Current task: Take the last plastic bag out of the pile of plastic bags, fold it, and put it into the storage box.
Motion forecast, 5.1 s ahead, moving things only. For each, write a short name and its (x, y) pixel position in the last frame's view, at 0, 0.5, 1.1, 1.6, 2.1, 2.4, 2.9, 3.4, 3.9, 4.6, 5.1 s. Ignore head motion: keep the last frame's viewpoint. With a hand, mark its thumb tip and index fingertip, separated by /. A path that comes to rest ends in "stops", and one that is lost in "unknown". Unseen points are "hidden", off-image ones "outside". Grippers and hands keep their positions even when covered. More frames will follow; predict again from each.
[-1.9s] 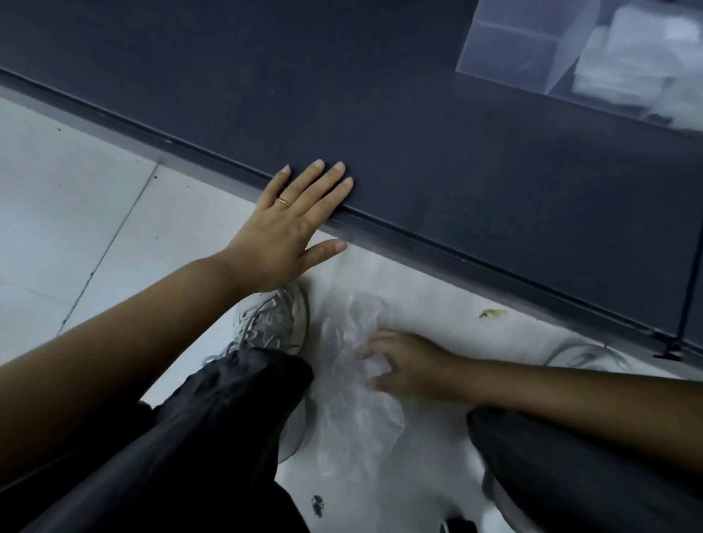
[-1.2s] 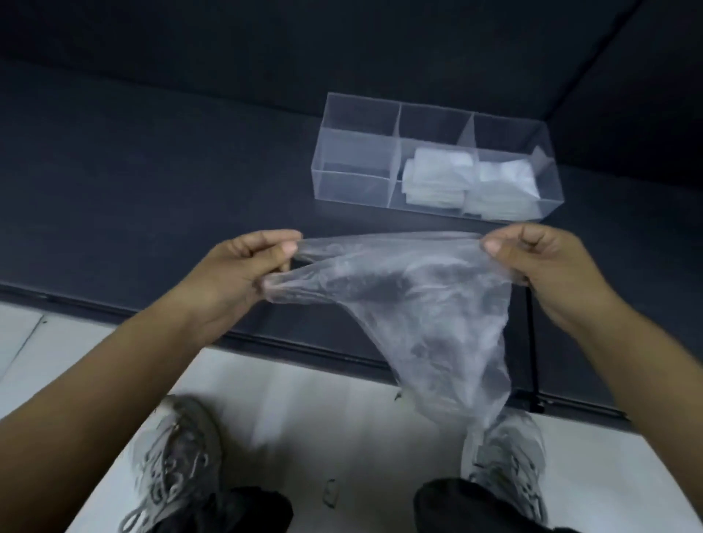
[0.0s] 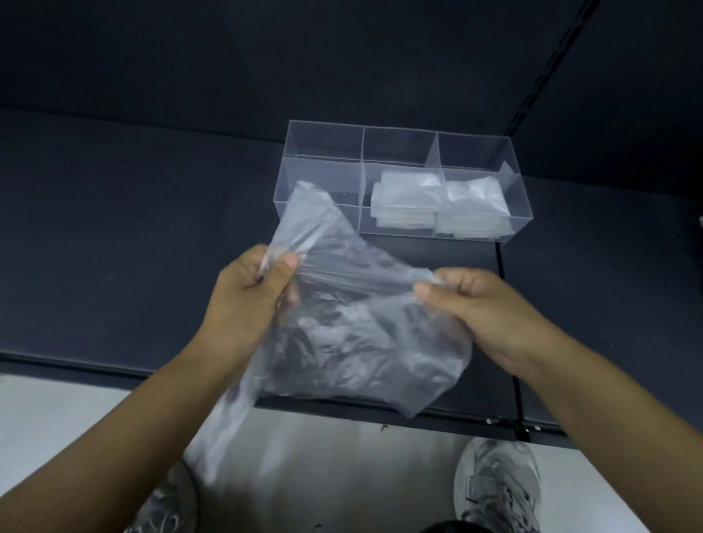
translucent plastic bag: (351, 324) (348, 321) (331, 357) (310, 337) (302, 344) (332, 360) (310, 333) (270, 307) (268, 324) (287, 322) (339, 337)
left hand: (293, 251)/(293, 281) (275, 286)/(276, 315) (368, 239)/(367, 252) (243, 248)/(249, 257) (219, 248)/(226, 258) (238, 242)/(244, 266) (259, 246)/(258, 269) (170, 230)/(198, 256) (211, 372)/(221, 378) (199, 304)/(208, 329) (243, 289)/(234, 298)
right hand: (413, 291)/(411, 304) (416, 270)/(398, 271) (360, 265)/(361, 262) (474, 246)/(463, 264) (454, 288)/(459, 312) (479, 282)/(473, 299) (489, 313)/(504, 317) (421, 335)/(414, 338) (431, 310)/(431, 324) (442, 313)/(457, 304) (500, 351)/(510, 345)

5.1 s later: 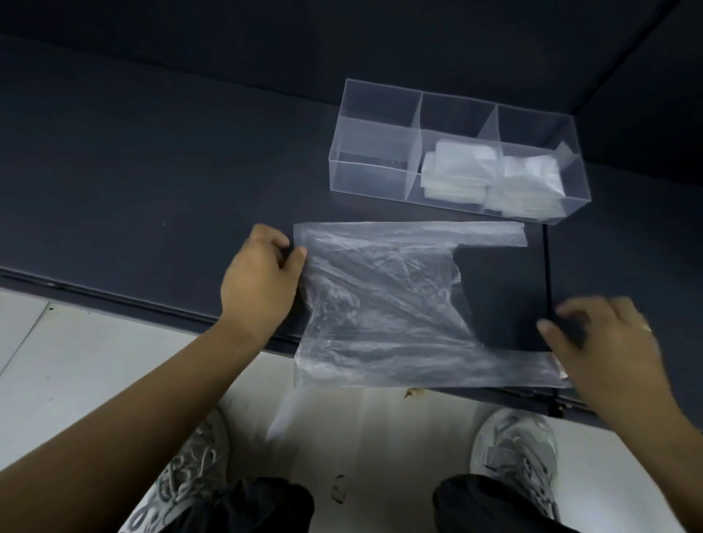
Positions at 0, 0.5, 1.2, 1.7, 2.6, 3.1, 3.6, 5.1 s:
translucent plastic bag: (382, 302) (377, 299) (377, 297) (372, 260) (365, 264) (340, 262) (393, 257) (364, 265)
left hand: (295, 245)/(285, 253) (344, 261)/(328, 216) (305, 354)/(317, 345) (270, 236)/(275, 258) (371, 284)/(356, 230) (276, 285)/(263, 318) (300, 258)/(298, 221) (351, 301)/(359, 287)
right hand: (544, 331)/(556, 325) (402, 276)/(420, 231) (418, 366)/(418, 369) (502, 245)/(504, 256) (367, 245)/(359, 216) (349, 263)/(352, 221) (313, 251)/(316, 212) (373, 348)/(369, 269)

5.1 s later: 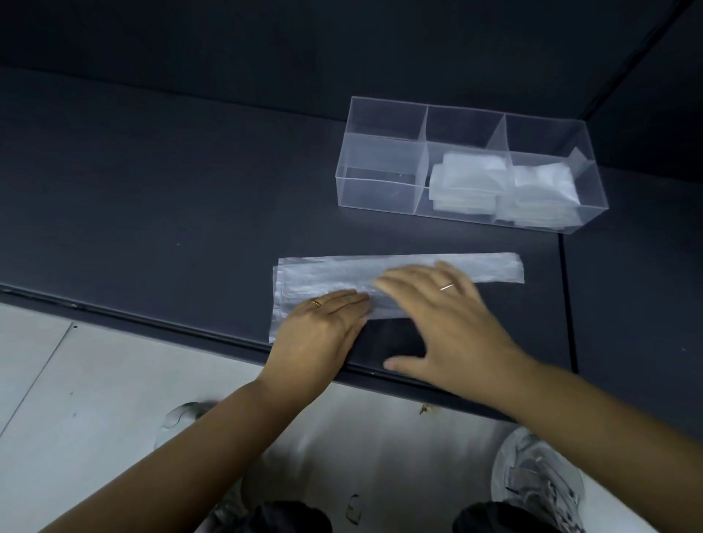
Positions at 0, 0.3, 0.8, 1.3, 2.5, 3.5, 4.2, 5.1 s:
translucent plastic bag: (371, 281) (379, 277) (377, 276) (378, 276) (392, 278) (415, 318) (400, 328) (397, 311)
left hand: (359, 318)/(367, 303) (327, 301)/(336, 295) (269, 257)/(274, 269) (356, 314)/(335, 260) (355, 308)/(333, 269) (445, 312)/(477, 315) (363, 252)/(369, 249) (389, 311)/(393, 337)
right hand: (382, 367)/(376, 285) (413, 295)/(410, 297) (435, 271)/(438, 278) (399, 267)/(396, 235) (485, 265)/(488, 270) (493, 324)/(462, 296) (440, 360)/(447, 353) (410, 338)/(407, 302)

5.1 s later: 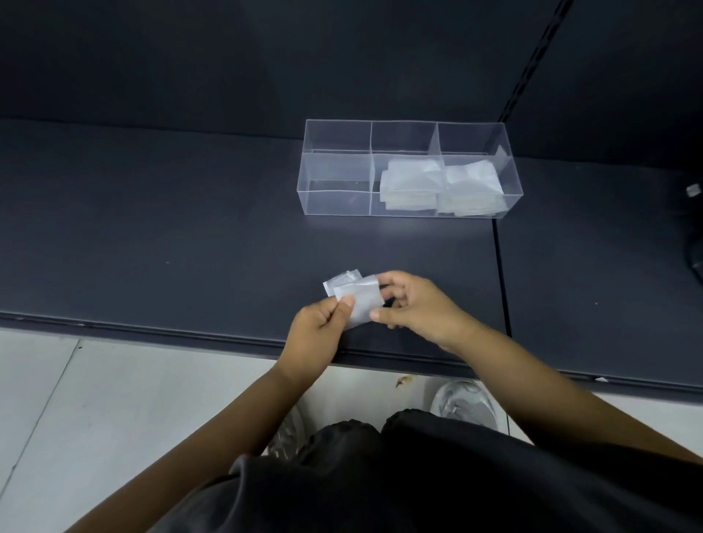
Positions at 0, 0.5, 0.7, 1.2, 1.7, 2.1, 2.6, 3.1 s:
translucent plastic bag: (357, 297) (348, 298) (356, 301) (355, 301) (357, 295) (402, 219) (474, 178) (466, 178)
left hand: (349, 297)/(357, 319) (325, 279)/(314, 260) (351, 299)/(353, 270) (361, 320)/(347, 267) (372, 292)/(333, 244) (388, 205)/(384, 182) (398, 219)/(386, 174) (400, 217)/(386, 173)
right hand: (369, 317)/(364, 289) (367, 297)/(367, 300) (367, 296)/(364, 297) (380, 297)/(388, 289) (367, 293)/(372, 288) (409, 212)/(405, 209) (483, 173)/(494, 177) (441, 191)/(443, 193)

